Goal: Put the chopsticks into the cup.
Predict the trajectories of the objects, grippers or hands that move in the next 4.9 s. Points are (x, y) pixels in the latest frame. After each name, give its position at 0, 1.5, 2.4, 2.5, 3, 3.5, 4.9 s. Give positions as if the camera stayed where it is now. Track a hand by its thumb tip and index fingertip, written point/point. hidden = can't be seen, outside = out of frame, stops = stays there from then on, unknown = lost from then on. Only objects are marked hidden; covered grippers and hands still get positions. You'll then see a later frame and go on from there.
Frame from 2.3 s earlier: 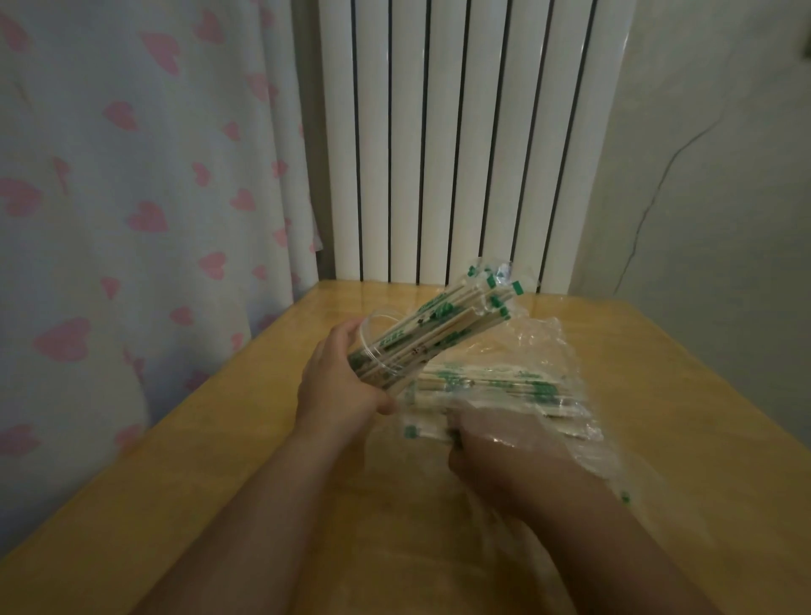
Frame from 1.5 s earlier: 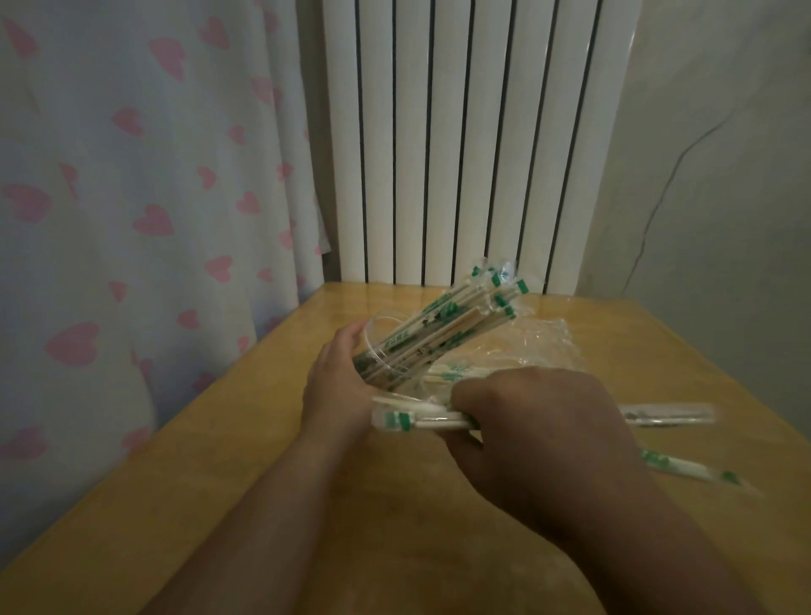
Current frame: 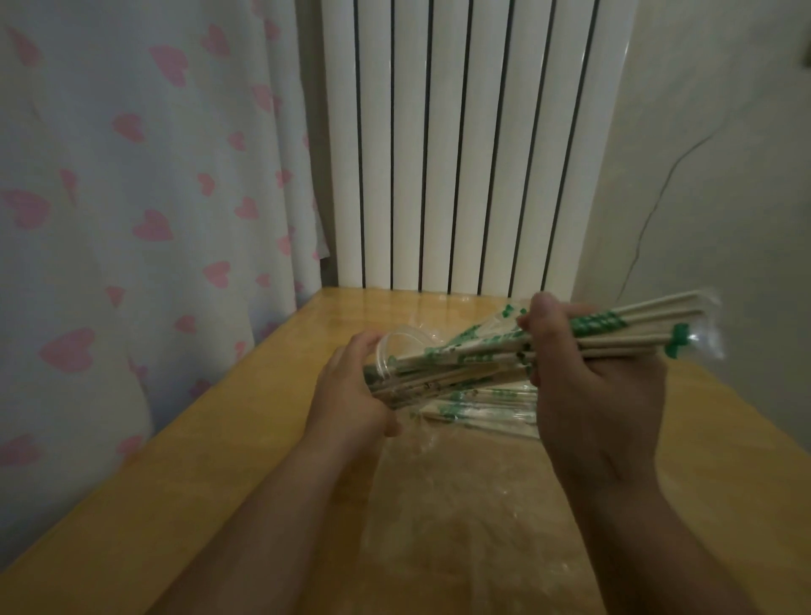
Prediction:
clear plastic cup: (384, 373) (388, 376) (366, 368) stops
bunch of wrapped chopsticks: (545, 342) (453, 359) hidden hidden hidden hidden hidden
bunch of wrapped chopsticks: hidden hidden hidden hidden (503, 426) (504, 421) (511, 447)
clear plastic bag: (475, 463) (475, 463) (475, 463) (489, 455) (510, 447) (516, 440) (516, 440)
left hand: (405, 426)/(388, 330) (407, 432)/(394, 335) (402, 416)/(364, 325) stops
right hand: (547, 295)/(518, 319) (524, 316)/(507, 295) (460, 497)/(462, 527) (458, 506)/(453, 523) (493, 509)/(462, 420) (446, 434)/(453, 394) (473, 461)/(468, 452)

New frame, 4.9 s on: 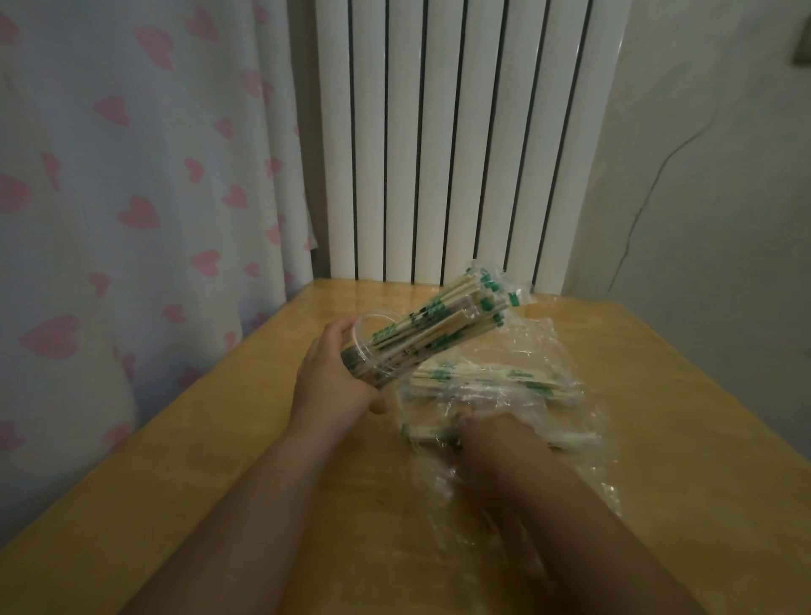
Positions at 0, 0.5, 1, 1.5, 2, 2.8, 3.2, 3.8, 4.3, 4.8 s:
clear plastic cup: (359, 356) (360, 360) (357, 358) (361, 358) (361, 360) (372, 364) (374, 367) (375, 367) (371, 365) (366, 363)
bunch of wrapped chopsticks: (501, 436) (507, 454) (517, 409) (521, 371) (526, 348) (536, 334) (505, 341) (490, 343) (438, 344) (433, 340)
left hand: (394, 406)/(359, 316) (392, 407)/(362, 316) (391, 387)/(361, 316) (389, 403)/(359, 315) (396, 407)/(363, 317) (389, 415)/(383, 323) (385, 416)/(387, 327) (388, 415)/(385, 326) (386, 413)/(377, 323) (388, 410)/(371, 320)
right hand: (463, 450)/(458, 442) (468, 454)/(459, 448) (440, 391)/(441, 388) (463, 354)/(471, 359) (496, 322)/(499, 309) (494, 311)/(487, 319) (480, 325)/(492, 332) (480, 325)/(497, 320) (546, 308)/(511, 287) (494, 314)/(494, 276)

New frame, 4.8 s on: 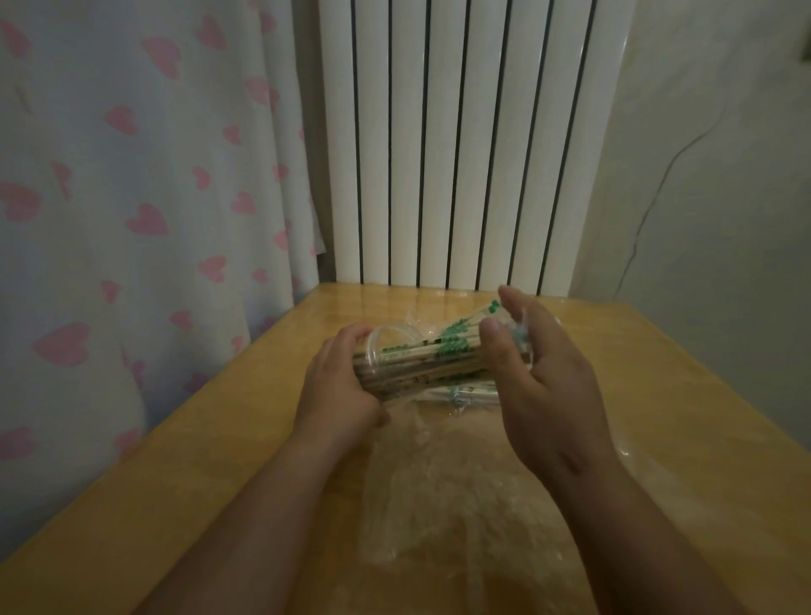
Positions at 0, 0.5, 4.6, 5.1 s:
clear plastic cup: (371, 368) (340, 382) stops
pile of wrapped chopsticks: (482, 394) (482, 394) hidden (514, 411)
clear plastic bag: (471, 450) (471, 450) hidden (513, 398)
left hand: (394, 415)/(375, 325) (377, 392)/(326, 334) unknown
right hand: (498, 318)/(498, 279) (460, 377)/(453, 385) unknown

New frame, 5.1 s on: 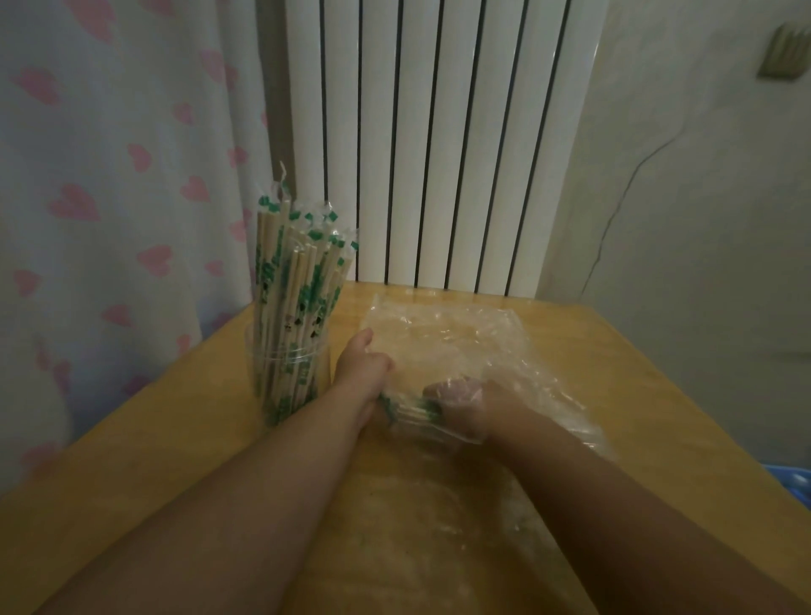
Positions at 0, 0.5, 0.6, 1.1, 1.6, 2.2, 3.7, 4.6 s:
clear plastic cup: (289, 384) (289, 384) (289, 384) (289, 384) (289, 384) (290, 384) (285, 363) (301, 377)
bunch of wrapped chopsticks: hidden hidden hidden hidden hidden (494, 446) (531, 339) (429, 369)
pile of wrapped chopsticks: (475, 421) (487, 441) (488, 444) (480, 450) (479, 446) (487, 459) (451, 461) (451, 461)
clear plastic bag: (475, 406) (476, 419) (477, 429) (475, 443) (455, 458) stops
left hand: (389, 363)/(369, 329) (403, 357)/(374, 339) (403, 388)/(377, 365) (381, 400)/(380, 379) (360, 387)/(374, 375) (326, 365)/(241, 318) (333, 397)/(283, 316) (342, 404)/(321, 325)
right hand: (432, 421)/(426, 413) (412, 437)/(418, 426) (416, 444)/(418, 424) (419, 456)/(404, 412) (436, 459)/(414, 430) (421, 439)/(414, 430) (509, 306)/(513, 292) (426, 353)/(417, 354)

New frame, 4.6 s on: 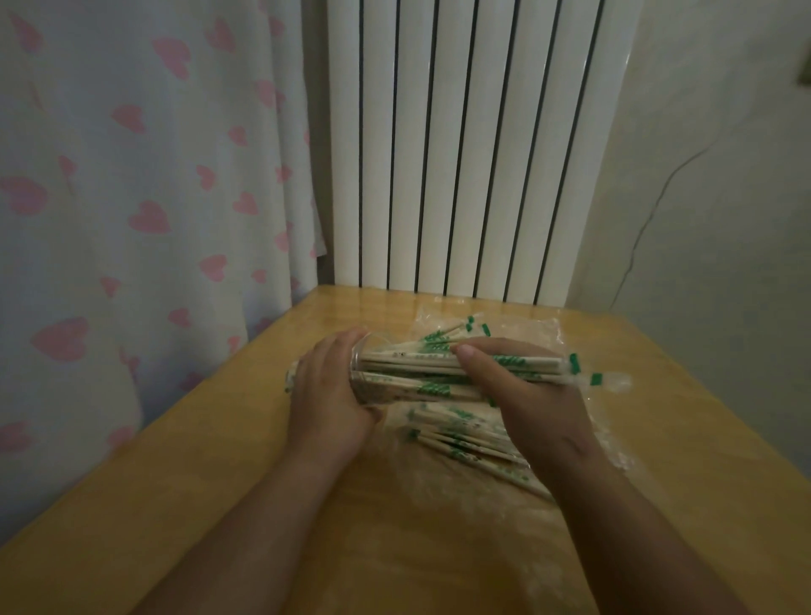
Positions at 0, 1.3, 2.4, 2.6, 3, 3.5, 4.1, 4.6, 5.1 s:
bunch of wrapped chopsticks: (469, 365) (432, 351) hidden hidden hidden hidden hidden hidden hidden
left hand: (382, 401)/(364, 327) (394, 388)/(373, 326) (378, 390)/(328, 316) (381, 391)/(330, 315) (383, 394)/(336, 315) (386, 396)/(339, 317) (386, 398)/(341, 317) stops
right hand: (466, 351)/(457, 351) (485, 339)/(510, 323) (490, 344)/(481, 354) (448, 417)/(435, 431) (445, 473)/(439, 460) (465, 454)/(453, 439) (469, 469)/(462, 461) (463, 444)/(451, 443) (461, 442)/(455, 431)

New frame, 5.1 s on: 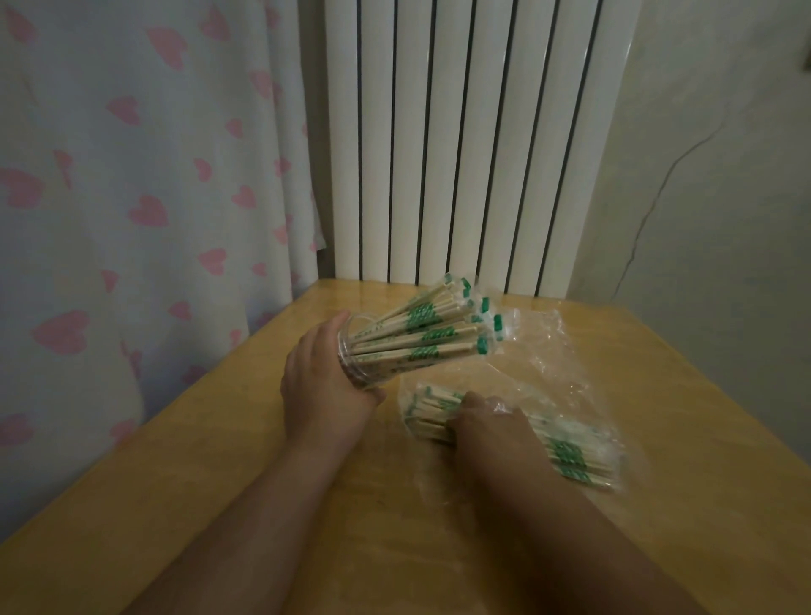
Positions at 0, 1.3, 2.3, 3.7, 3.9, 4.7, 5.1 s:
bunch of wrapped chopsticks: (512, 450) (547, 451) (536, 354) (495, 329) (456, 338) (431, 341) (416, 344)
left hand: (387, 391)/(346, 312) (388, 389)/(347, 310) (377, 392)/(344, 311) (379, 388)/(364, 313) stops
right hand: (462, 431)/(456, 421) (469, 420)/(457, 419) (484, 332)/(498, 343) (523, 283)/(492, 312) (474, 302)/(461, 324) (504, 307)/(513, 314) (451, 333)/(443, 300)

